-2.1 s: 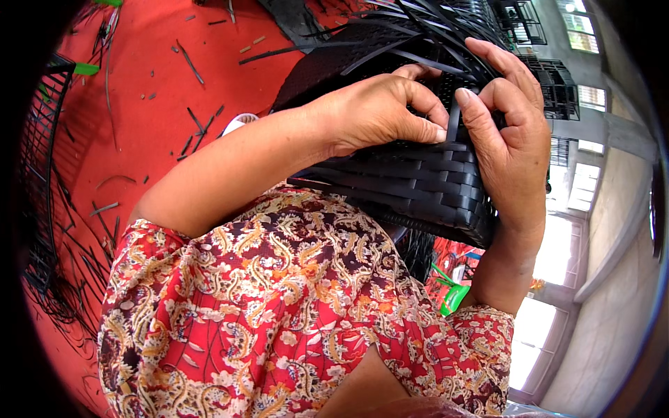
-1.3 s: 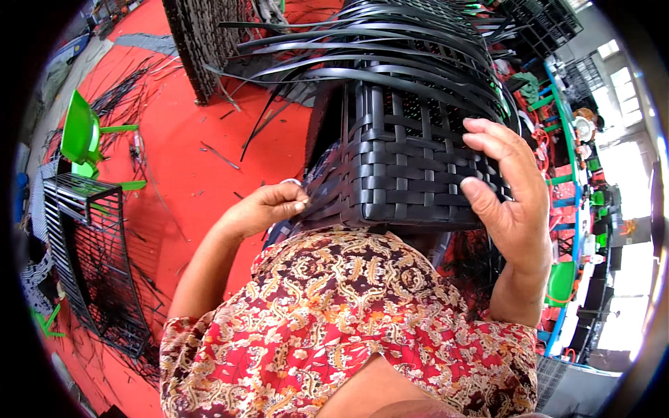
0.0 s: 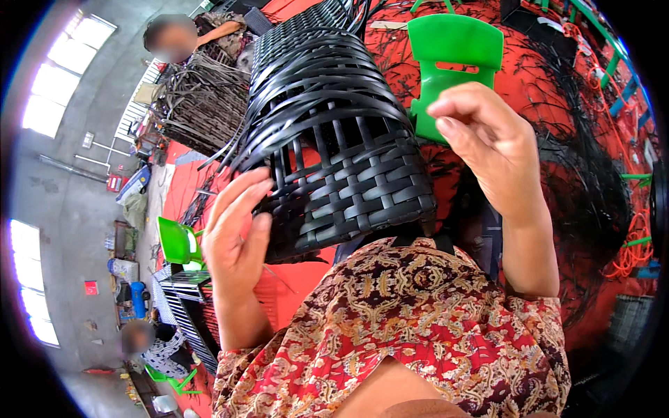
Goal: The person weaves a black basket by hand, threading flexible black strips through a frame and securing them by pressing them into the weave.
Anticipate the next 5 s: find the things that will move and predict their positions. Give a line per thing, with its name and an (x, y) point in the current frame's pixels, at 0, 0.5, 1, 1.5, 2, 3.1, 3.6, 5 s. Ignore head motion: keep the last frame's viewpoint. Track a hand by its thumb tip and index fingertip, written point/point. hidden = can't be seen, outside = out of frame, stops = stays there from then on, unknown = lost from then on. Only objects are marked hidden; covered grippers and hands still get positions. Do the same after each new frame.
black woven basket: (329, 141) (313, 151) (320, 155) (310, 156) (311, 153) (318, 160) (317, 158) (343, 150)
black weaving strip: hidden (324, 74) (463, 111) (443, 124) (393, 141) (385, 131) (405, 124) (367, 112)
left hand: (267, 216)/(266, 190) (292, 182)/(298, 160) (296, 102)/(310, 100) (337, 137)/(340, 126) (345, 134)/(352, 123) (374, 119)/(371, 119) (364, 122)/(374, 98) (362, 103)/(363, 111)
right hand: (437, 129)/(434, 115) (421, 77)/(419, 72) (577, 67)/(585, 88) (519, 111)/(502, 111) (415, 138)/(439, 165) (388, 130)/(410, 147) (412, 92)/(414, 79) (360, 104)/(377, 104)

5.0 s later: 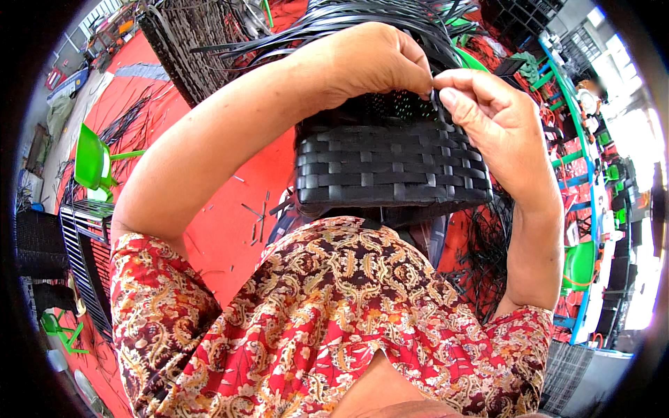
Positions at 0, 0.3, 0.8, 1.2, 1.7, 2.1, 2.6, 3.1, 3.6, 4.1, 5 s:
black woven basket: (387, 120) (379, 116) (389, 115) (379, 115) (380, 120) (382, 120) (384, 116) (386, 122) (387, 119) (391, 118) (386, 97)
black weaving strip: (437, 102) (413, 104) hidden hidden hidden hidden hidden hidden hidden hidden (370, 109)
left hand: (439, 93)/(426, 97) (402, 86)/(390, 82) (429, 114)/(424, 107) (426, 113)/(422, 102) (428, 116)/(425, 106) (426, 113)/(423, 104) (430, 88)/(413, 84) (402, 108)/(398, 97) (408, 101)/(409, 91) (406, 91)/(399, 90) (343, 93)/(345, 81)
right hand: (445, 94)/(448, 101) (416, 92)/(430, 107) (454, 106)/(471, 106) (443, 99)/(449, 101) (444, 109)/(445, 110) (449, 101)/(456, 101) (431, 78)/(441, 83) (426, 79)/(432, 89) (419, 87)/(432, 88) (425, 80)/(431, 81) (384, 77)/(395, 95)

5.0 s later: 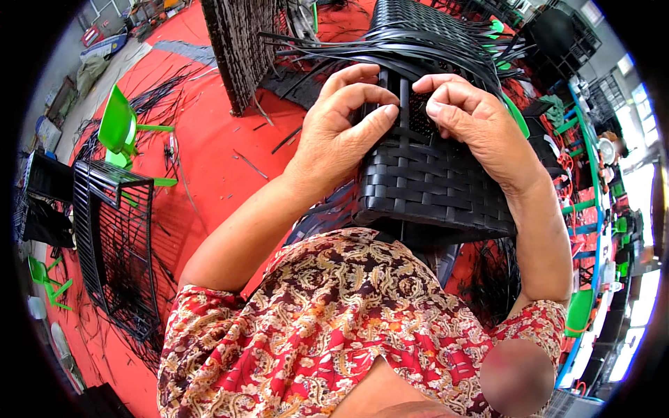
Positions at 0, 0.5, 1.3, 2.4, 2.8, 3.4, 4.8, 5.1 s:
black woven basket: (429, 125) (433, 141) (417, 129) (431, 134) (430, 132) (436, 130) (420, 138) (409, 149)
black weaving strip: (413, 134) (413, 134) (396, 125) (411, 105) (397, 105) (397, 118) (374, 133) (366, 147)
left hand: (391, 114)/(393, 103) (396, 124)/(400, 118) (369, 127)/(373, 109) (380, 111)/(389, 107) (372, 114)/(382, 106) (380, 103)/(384, 102) (341, 112)/(358, 114) (339, 131)/(357, 129)
right hand: (431, 107)/(436, 125) (424, 109)/(428, 121) (400, 117)/(404, 108) (428, 102)/(430, 101) (412, 104)/(413, 102) (535, 102)/(522, 97) (467, 135)/(459, 129) (451, 162)/(442, 155)

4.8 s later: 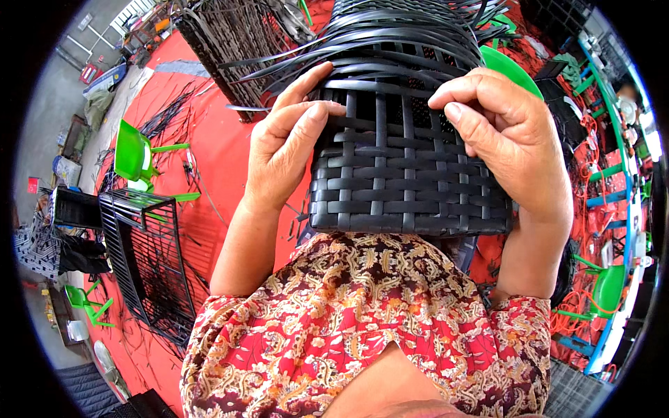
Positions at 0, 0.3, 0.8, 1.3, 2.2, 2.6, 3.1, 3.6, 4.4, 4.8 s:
black woven basket: (402, 120) (392, 133) (400, 130) (404, 130) (406, 123) (416, 121) (401, 118) (370, 124) (386, 137) (381, 155)
black weaving strip: (353, 123) (348, 139) (358, 134) (389, 99) (353, 93) (395, 104) (379, 119) (338, 104) (394, 111) (389, 116)
left hand: (320, 108)/(341, 106) (321, 127)/(341, 121) (328, 127)/(344, 117) (344, 132)/(348, 119) (341, 116)/(349, 105) (357, 116)/(367, 107) (357, 120)/(361, 111) (325, 93)/(319, 75) (380, 128)/(386, 115) (383, 125)/(395, 116)
right hand: (450, 108)/(441, 103) (437, 140)/(427, 134) (396, 146)/(399, 146) (430, 119)/(424, 127) (377, 97)/(379, 101) (418, 104)/(418, 104) (388, 117)/(399, 123) (367, 99)/(366, 93) (387, 105)/(422, 105) (399, 105)/(428, 105)

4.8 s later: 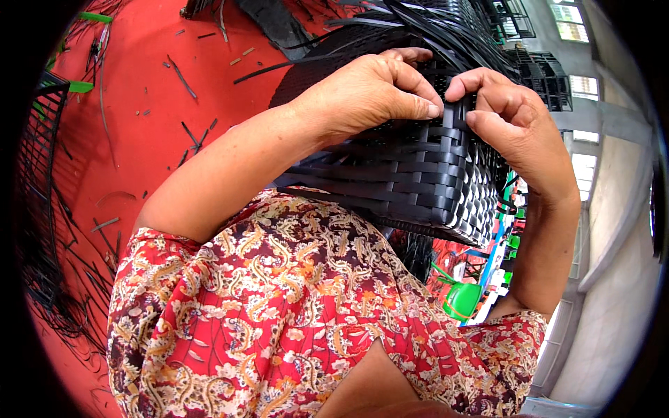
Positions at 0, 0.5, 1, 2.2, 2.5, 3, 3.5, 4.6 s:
black woven basket: (413, 136) (401, 132) (404, 132) (405, 137) (429, 130) (436, 126) (389, 98) (469, 123)
black weaving strip: (450, 113) (447, 111) (418, 105) (396, 143) (381, 137) (344, 118) (259, 122) hidden
left hand: (440, 115)/(443, 112) (439, 118)/(444, 103) (388, 95)/(375, 94) (403, 117)/(415, 112) (398, 127)/(398, 128) (343, 113)/(341, 109) (268, 127)/(276, 127) (378, 167)/(401, 89)
right hand: (474, 116)/(497, 135) (456, 105)/(474, 115) (491, 89)/(490, 73) (427, 112)/(442, 117) (473, 99)/(483, 92) (540, 199)/(536, 195) (501, 198)/(498, 194) (413, 217)/(453, 151)

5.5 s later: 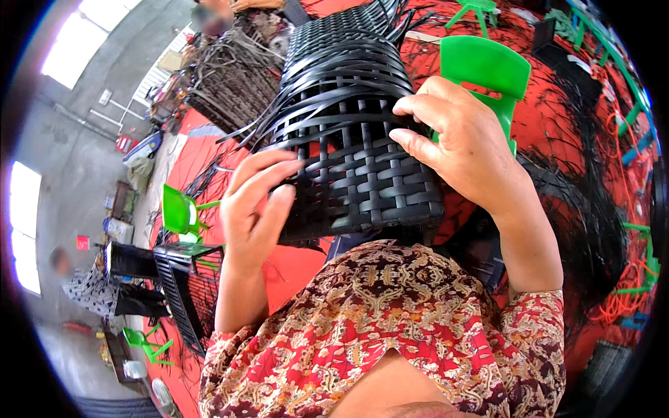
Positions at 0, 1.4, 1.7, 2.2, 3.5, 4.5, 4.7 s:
black woven basket: (350, 131) (352, 153) (346, 164) (314, 156) (362, 143) (382, 139) (380, 142)
black weaving strip: hidden (453, 93) (426, 102) (441, 116) (440, 127) (406, 131) (403, 134)
left hand: (288, 189)/(294, 166) (319, 153)/(326, 143) (296, 162)/(301, 150) (329, 144)/(337, 131) (397, 133)/(393, 132) stops
right hand: (405, 132)/(409, 115) (578, 104)/(575, 116) (541, 94)/(535, 107) (569, 93)/(545, 74) (477, 133)/(473, 119) (409, 123)/(434, 120) (407, 124)/(425, 119)

